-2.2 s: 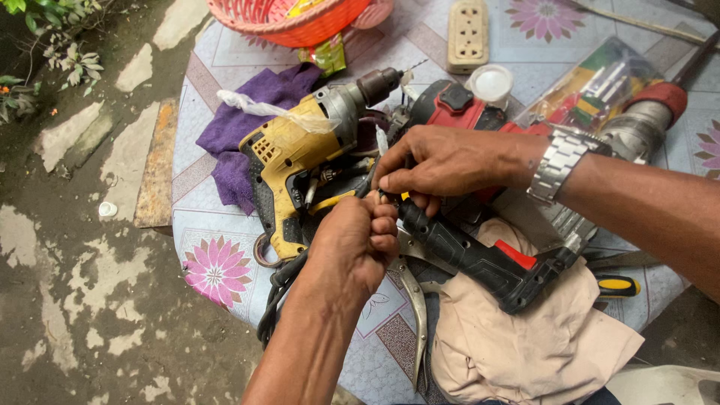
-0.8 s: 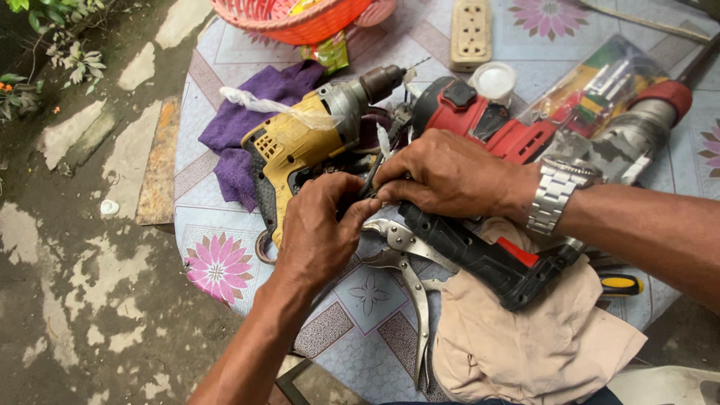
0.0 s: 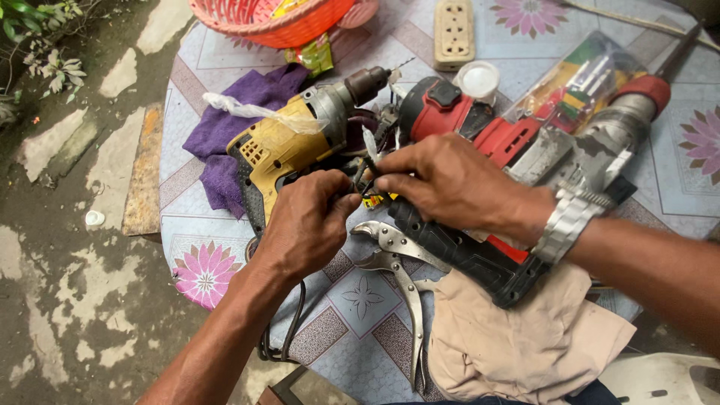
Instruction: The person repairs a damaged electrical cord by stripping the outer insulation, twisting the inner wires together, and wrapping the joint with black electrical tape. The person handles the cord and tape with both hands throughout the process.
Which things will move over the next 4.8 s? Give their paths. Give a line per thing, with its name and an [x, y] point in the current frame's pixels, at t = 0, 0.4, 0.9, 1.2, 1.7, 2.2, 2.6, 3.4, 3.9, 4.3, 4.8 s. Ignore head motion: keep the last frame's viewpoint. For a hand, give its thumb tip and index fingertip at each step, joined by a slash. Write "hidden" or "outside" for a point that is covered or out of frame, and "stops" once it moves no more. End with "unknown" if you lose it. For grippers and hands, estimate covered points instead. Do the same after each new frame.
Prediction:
black power cord: [364, 189] [356, 182] [375, 178] [377, 181] [377, 197] [378, 196] [371, 205] [377, 188] [379, 191] [380, 193] [370, 201]
left hand: [358, 197]/[350, 195] [348, 201]/[347, 196] [356, 200]/[365, 177] [375, 202]/[369, 178] [369, 208]/[372, 196] [371, 197]/[370, 188] [368, 213]/[366, 197] [375, 196]/[369, 184] [381, 202]/[370, 195] [379, 200]/[364, 200] [371, 232]/[372, 225]
right hand: [386, 186]/[378, 183] [368, 186]/[374, 192] [381, 172]/[377, 177] [385, 171]/[377, 174] [396, 189]/[391, 184] [391, 199]/[390, 189] [388, 209]/[378, 198] [380, 199]/[381, 189] [385, 204]/[388, 196] [380, 205]/[390, 196] [376, 196]/[392, 239]

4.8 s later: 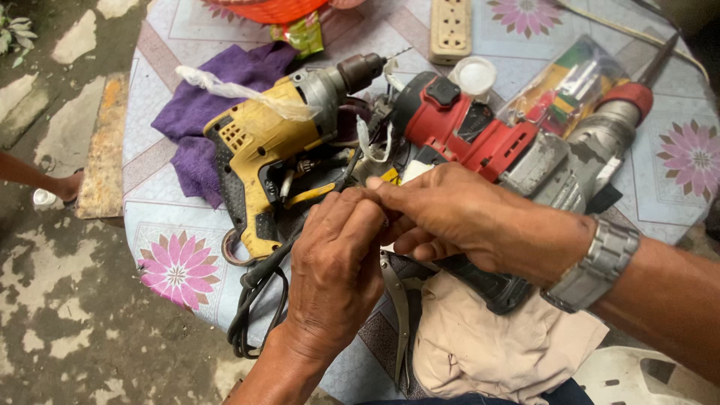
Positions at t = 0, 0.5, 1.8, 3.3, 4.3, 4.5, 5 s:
black power cord: [371, 194] [376, 216] [350, 200] [342, 194] [346, 194] [346, 190] [345, 202]
left hand: [373, 229]/[376, 224] [370, 235]/[368, 228] [339, 201]/[344, 185] [343, 194]/[349, 182] [347, 199]/[338, 200] [346, 197]/[338, 201] [320, 223]/[334, 224]
right hand: [376, 187]/[390, 232] [375, 198]/[386, 220] [353, 198]/[350, 217] [356, 196]/[347, 212] [350, 213]/[341, 224] [349, 211]/[333, 216] [364, 194]/[350, 203]

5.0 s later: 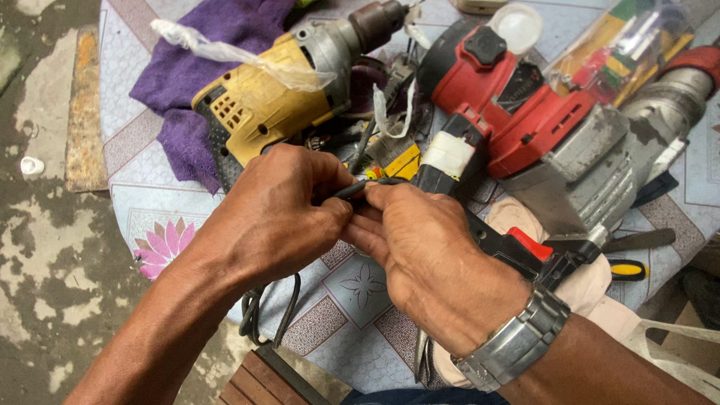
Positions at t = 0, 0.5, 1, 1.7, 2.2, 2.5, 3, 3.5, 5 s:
black power cord: [353, 189] [341, 193] [342, 205] [352, 187] [354, 186] [349, 188] [356, 181] stops
left hand: [324, 215]/[340, 212] [333, 173]/[342, 174] [366, 175]/[359, 176] [349, 196]/[349, 186] [345, 171]/[340, 177] [340, 162]/[350, 184] [353, 191]/[347, 177] [357, 190]/[348, 192] [354, 166]/[355, 158]
right hand: [375, 181]/[359, 189] [369, 181]/[342, 191] [367, 181]/[351, 194] [369, 186]/[349, 193] [372, 176]/[347, 189] [367, 178]/[345, 190] [370, 180]/[349, 193] [369, 181]/[346, 189] [369, 177]/[344, 188]

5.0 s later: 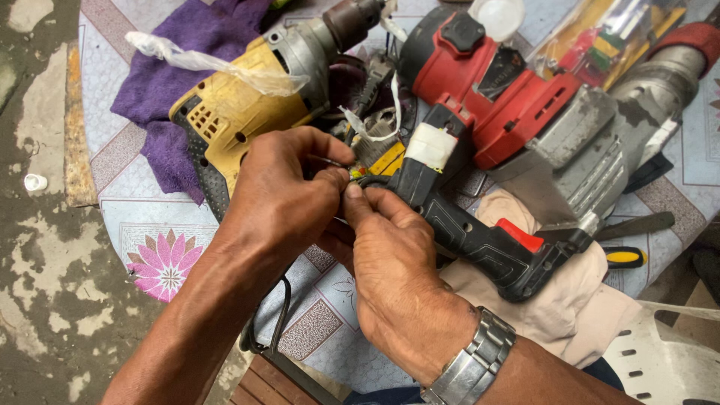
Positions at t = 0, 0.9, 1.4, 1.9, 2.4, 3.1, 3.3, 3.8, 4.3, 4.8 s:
black power cord: [347, 188] [339, 192] [339, 193] [342, 191] [339, 190] [336, 193] [336, 194] [320, 204] [318, 202] [323, 196]
left hand: [340, 172]/[342, 163] [322, 205]/[327, 187] [331, 212]/[323, 203] [323, 209]/[320, 197] [320, 207]/[319, 191] [330, 205]/[319, 195] [317, 210]/[320, 196] [317, 212]/[306, 167] [288, 203]/[304, 195] [318, 192]/[311, 206]
right hand: [355, 181]/[333, 193] [352, 183]/[332, 193] [353, 180]/[337, 195] [350, 198]/[329, 207] [350, 201]/[349, 178] [345, 199]/[351, 189] [338, 217]/[361, 202] [337, 204]/[350, 198] [334, 203]/[347, 202] [335, 200]/[339, 193]

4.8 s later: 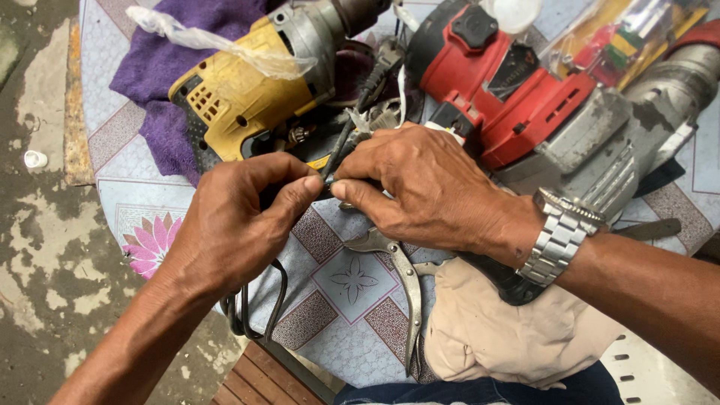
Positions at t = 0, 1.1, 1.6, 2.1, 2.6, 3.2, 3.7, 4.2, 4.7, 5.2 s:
black power cord: [325, 189] [334, 196] [337, 198] [344, 197] [330, 183] [343, 203] [348, 206] [354, 214] [352, 218] [354, 223]
left hand: [320, 184]/[312, 199] [319, 219]/[325, 196] [326, 218]/[320, 203] [325, 216]/[318, 205] [315, 195]/[300, 192] [328, 218]/[316, 212] [335, 219]/[331, 219] [341, 226]/[339, 224] [338, 220]/[348, 213] [344, 224]/[345, 245]
right hand: [337, 194]/[342, 187] [340, 202]/[354, 202] [345, 207]/[348, 193] [402, 189]/[409, 161] [574, 183]/[520, 225] [548, 138]/[524, 169] [553, 152]/[536, 163] [368, 214]/[355, 205] [368, 222]/[353, 197] [374, 218]/[345, 216]

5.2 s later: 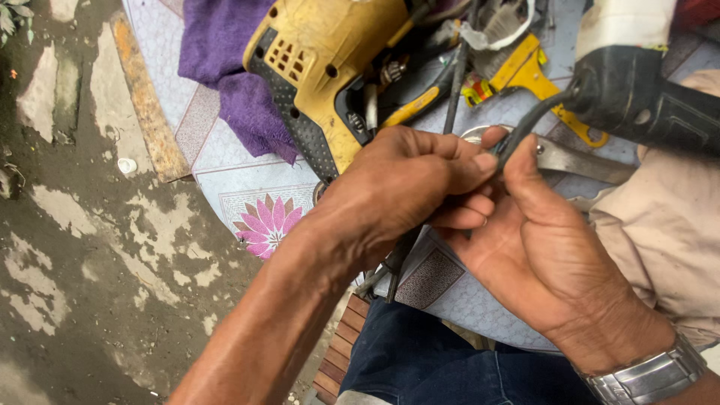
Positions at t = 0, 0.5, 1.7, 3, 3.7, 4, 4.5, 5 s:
black power cord: [503, 152] [498, 149] [495, 159] [495, 175] [507, 176] [509, 181] [508, 203] [513, 205]
yellow electric drill: [328, 54] [328, 54] [328, 54] [328, 54] [328, 54] [328, 54] [331, 41] [313, 10]
left hand: [490, 157]/[496, 185] [481, 157]/[482, 172] [488, 163]/[479, 160] [440, 117]/[444, 120] [420, 58]/[418, 76] [380, 74]/[381, 74] [353, 125]/[278, 126] [284, 67]/[311, 80]
right hand: [535, 140]/[481, 145] [539, 136]/[469, 121] [516, 143]/[479, 150] [532, 139]/[483, 135] [538, 140]/[508, 150] [532, 141]/[508, 151] [539, 139]/[514, 152] [548, 134]/[519, 151]

